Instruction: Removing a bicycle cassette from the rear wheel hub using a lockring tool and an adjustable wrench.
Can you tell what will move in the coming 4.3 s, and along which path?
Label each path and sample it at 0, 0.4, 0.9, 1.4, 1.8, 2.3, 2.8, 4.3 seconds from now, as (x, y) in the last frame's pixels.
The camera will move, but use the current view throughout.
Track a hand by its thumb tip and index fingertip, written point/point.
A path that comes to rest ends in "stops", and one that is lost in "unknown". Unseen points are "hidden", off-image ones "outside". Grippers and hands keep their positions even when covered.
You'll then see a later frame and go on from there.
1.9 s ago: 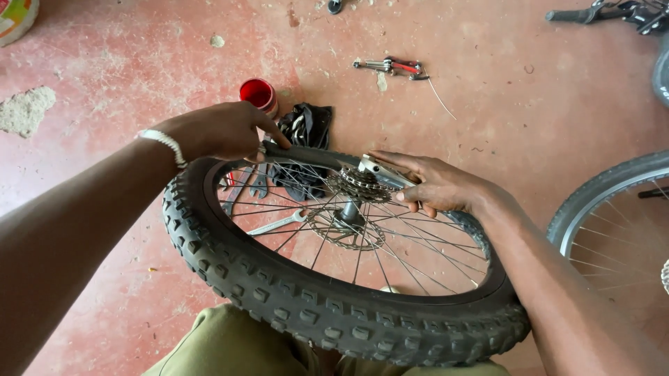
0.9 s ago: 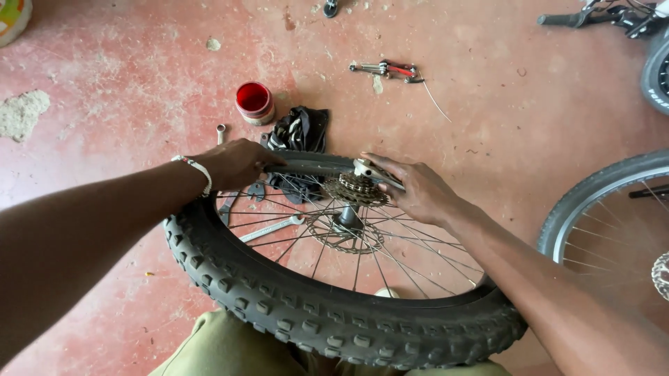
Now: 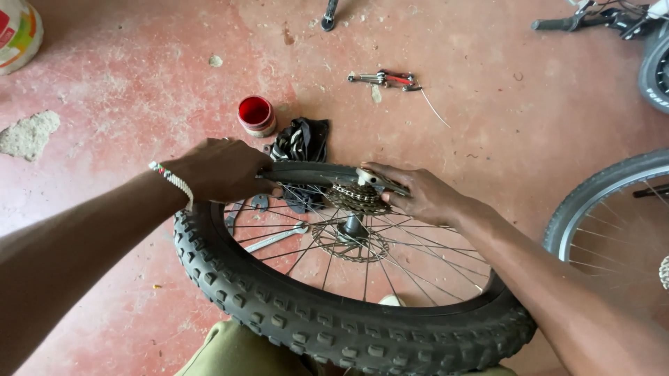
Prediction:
adjustable wrench with black grip and lockring tool: (402, 190) (404, 173) (404, 178) (413, 185) (414, 183) (407, 191) (416, 207) (415, 198)
chain whip with dark handle: (278, 174) (271, 192) (271, 177) (274, 179) (274, 180) (275, 183) (276, 182) (280, 187)
left hand: (276, 189)/(258, 182) (278, 207)/(255, 211) (249, 186)/(252, 187) (273, 205)/(258, 193) (260, 190)/(252, 188) (263, 196)/(252, 193) (261, 194)/(255, 193) (270, 197)/(256, 199)
right hand: (382, 191)/(364, 164) (371, 188)/(362, 165) (373, 186)/(363, 164) (372, 186)/(361, 165) (413, 189)/(394, 166) (413, 196)/(372, 172) (400, 208)/(374, 176) (457, 200)/(460, 222)

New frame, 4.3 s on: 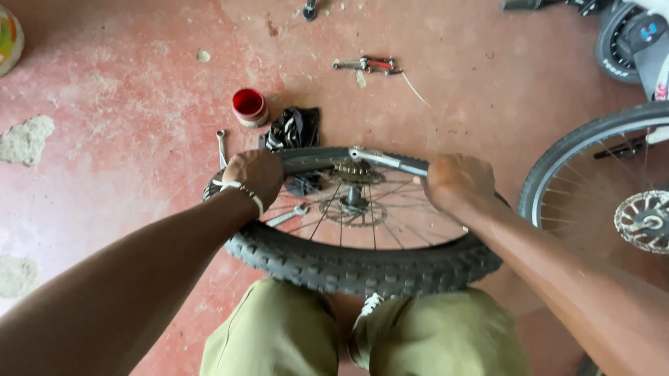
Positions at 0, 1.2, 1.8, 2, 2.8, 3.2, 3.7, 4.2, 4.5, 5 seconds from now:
adjustable wrench with black grip and lockring tool: (402, 164) (401, 169) (397, 170) (399, 170) (397, 168) (395, 173) (396, 173) (401, 179) (395, 174) (380, 159)
chain whip with dark handle: (286, 166) (292, 177) (290, 177) (294, 177) (292, 176) (293, 178) (294, 177) (299, 176) (297, 173) (287, 175)
left hand: (279, 175)/(267, 178) (282, 183)/(276, 191) (281, 186)/(276, 190) (281, 183)/(277, 191) (281, 184)/(276, 191) (282, 183)/(277, 190) (286, 185)/(280, 191) (288, 179)/(282, 184) (286, 173)/(281, 183) (311, 180)/(292, 176)
right hand: (436, 161)/(440, 181) (432, 189)/(436, 190) (414, 190)/(430, 194) (424, 189)/(436, 196) (420, 186)/(432, 197) (417, 190)/(431, 203) (414, 189)/(431, 203) (419, 197)/(435, 204) (407, 184)/(381, 151) (372, 159)/(346, 140)

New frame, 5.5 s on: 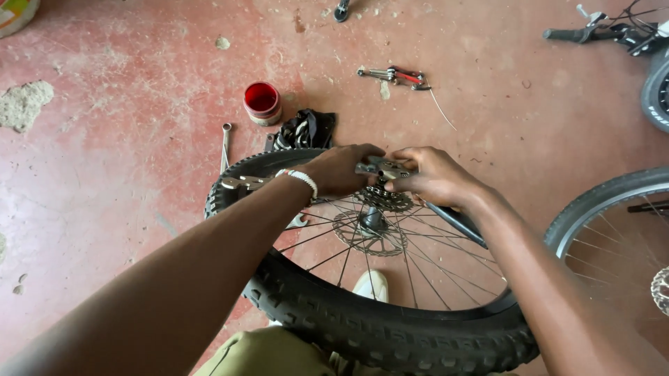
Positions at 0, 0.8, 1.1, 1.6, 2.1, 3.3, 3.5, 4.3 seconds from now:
adjustable wrench with black grip and lockring tool: (429, 204) (432, 161) (450, 173) (458, 145) (455, 124) (445, 129) (441, 119) (430, 123)
left hand: (372, 178)/(381, 155) (390, 177)/(386, 175) (381, 173)/(379, 168) (362, 179)/(373, 167) (350, 184)/(340, 177) (315, 197)/(295, 187) (309, 198)/(292, 183) (315, 199)/(293, 187)
right hand: (389, 185)/(395, 156) (413, 155)/(428, 153) (434, 137)/(434, 141) (508, 42)/(459, 86) (549, 69)/(506, 77) (525, 74)/(481, 82) (531, 74)/(486, 77) (483, 59)/(450, 70)

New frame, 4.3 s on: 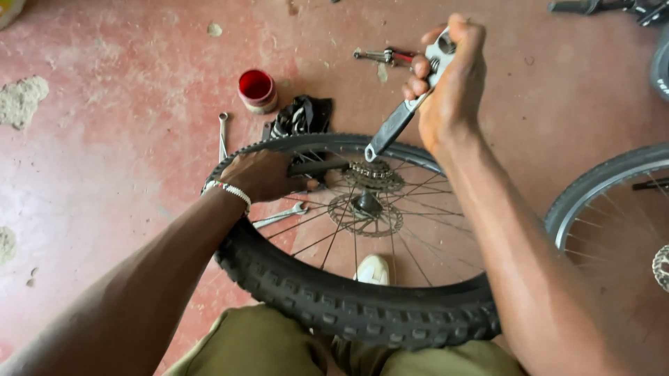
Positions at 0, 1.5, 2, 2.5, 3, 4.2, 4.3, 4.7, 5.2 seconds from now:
adjustable wrench with black grip and lockring tool: (414, 98) (404, 93) (429, 82) (416, 100) (422, 99) (401, 134) (403, 137) (403, 140) (398, 143)
right hand: (464, 25)/(432, 40) (440, 24)/(412, 38) (471, 16)/(443, 34) (456, 23)/(434, 44) (467, 17)/(439, 39) (374, 124)/(377, 132) (374, 129)/(378, 135) (378, 141)/(371, 138) (368, 155)/(372, 147)

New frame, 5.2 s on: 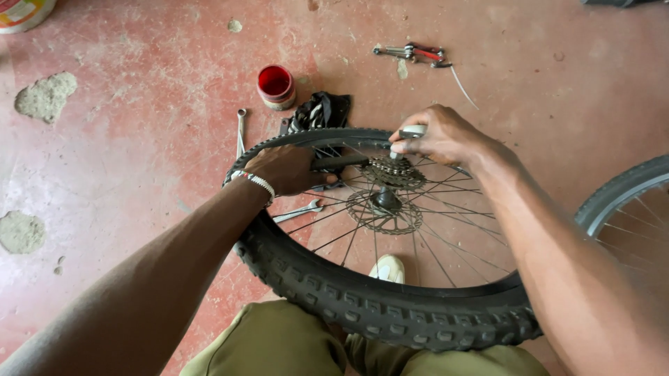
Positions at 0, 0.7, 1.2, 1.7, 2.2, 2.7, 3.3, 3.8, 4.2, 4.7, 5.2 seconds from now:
adjustable wrench with black grip and lockring tool: (429, 144) (448, 148) (450, 152) (470, 150) (480, 159) (456, 154) (447, 164) (448, 167) (444, 174) (445, 181) (442, 179)
left hand: (337, 176)/(308, 178) (330, 180)/(326, 144) (382, 158)/(406, 138) (403, 154)/(408, 136) (400, 154)/(406, 135) (391, 157)/(404, 135) (299, 177)/(288, 183) (309, 185)/(302, 167) (317, 183)/(304, 175) (323, 196)/(301, 177) (318, 185)/(304, 172)
right hand: (397, 156)/(400, 147) (399, 155)/(396, 148) (440, 155)/(438, 123) (435, 160)/(429, 136) (423, 157)/(421, 141) (450, 160)/(456, 149) (473, 191)/(494, 193) (461, 189)/(481, 192) (475, 196)/(482, 191) (458, 199)/(480, 210) (465, 201)/(487, 209)

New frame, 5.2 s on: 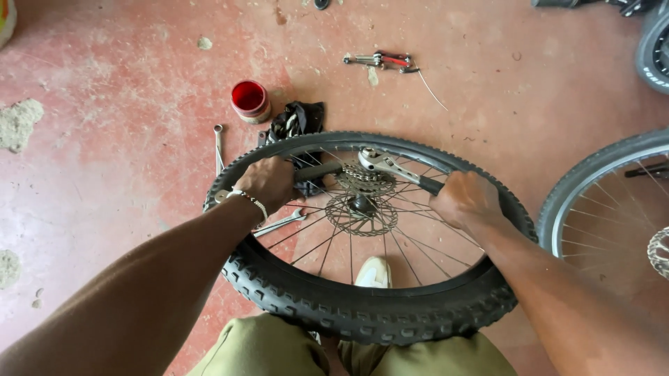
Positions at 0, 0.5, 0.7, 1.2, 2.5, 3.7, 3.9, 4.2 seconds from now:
bicycle rear wheel with knobby black tire: (364, 223) (355, 252) (362, 260) (348, 252) (342, 259) (326, 250) (324, 247) (321, 245)
adjustable wrench with black grip and lockring tool: (413, 178) (411, 200) (419, 205) (407, 204) (402, 216) (386, 218) (385, 212) (385, 209)
chain whip with dark handle: (294, 176) (291, 180) (293, 191) (288, 179) (282, 186) (286, 169) (278, 168) (273, 169)
left hand: (299, 192)/(285, 181) (284, 218)/(269, 204) (287, 221)/(268, 197) (278, 178)/(266, 182) (295, 204)/(265, 184) (196, 126)/(226, 141) (194, 134)/(230, 151) (210, 142)/(228, 149)
right hand: (435, 196)/(456, 201) (446, 232)/(453, 225) (447, 207)/(454, 206) (420, 223)/(444, 221) (426, 228)/(442, 238) (408, 245)/(422, 253) (408, 235)/(421, 241) (408, 233)/(421, 235)

